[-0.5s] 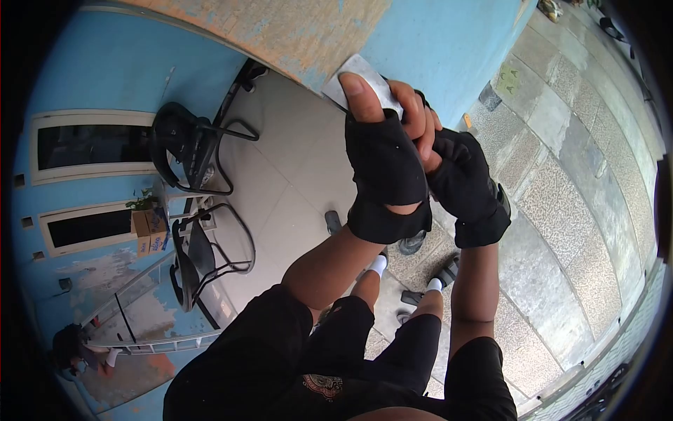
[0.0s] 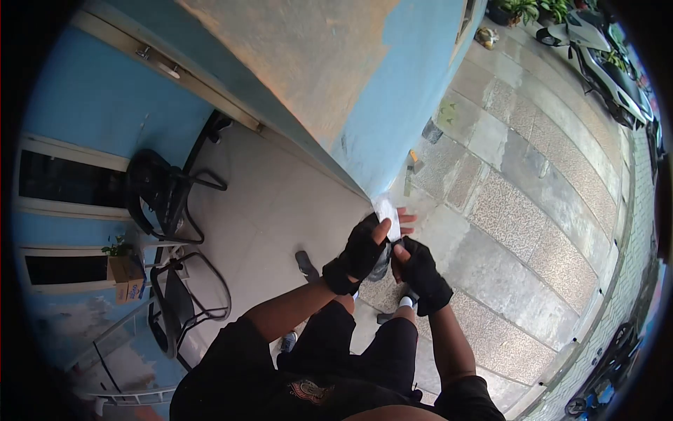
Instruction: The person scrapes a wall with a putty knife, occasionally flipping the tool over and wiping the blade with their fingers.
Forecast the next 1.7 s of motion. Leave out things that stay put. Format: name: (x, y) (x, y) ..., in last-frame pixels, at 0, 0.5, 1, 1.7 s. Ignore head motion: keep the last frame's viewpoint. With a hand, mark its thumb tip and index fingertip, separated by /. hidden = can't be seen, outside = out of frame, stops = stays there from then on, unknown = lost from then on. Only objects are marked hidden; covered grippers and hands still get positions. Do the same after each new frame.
putty knife with black handle: (390, 224) (410, 300) (541, 324) (612, 210)
left hand: (386, 219)/(403, 210) (422, 324)/(437, 310) (562, 353)/(559, 347) (633, 225)/(619, 252)
right hand: (396, 244)/(395, 259) (400, 334)/(392, 332) (534, 369)/(526, 352) (604, 288)/(594, 272)

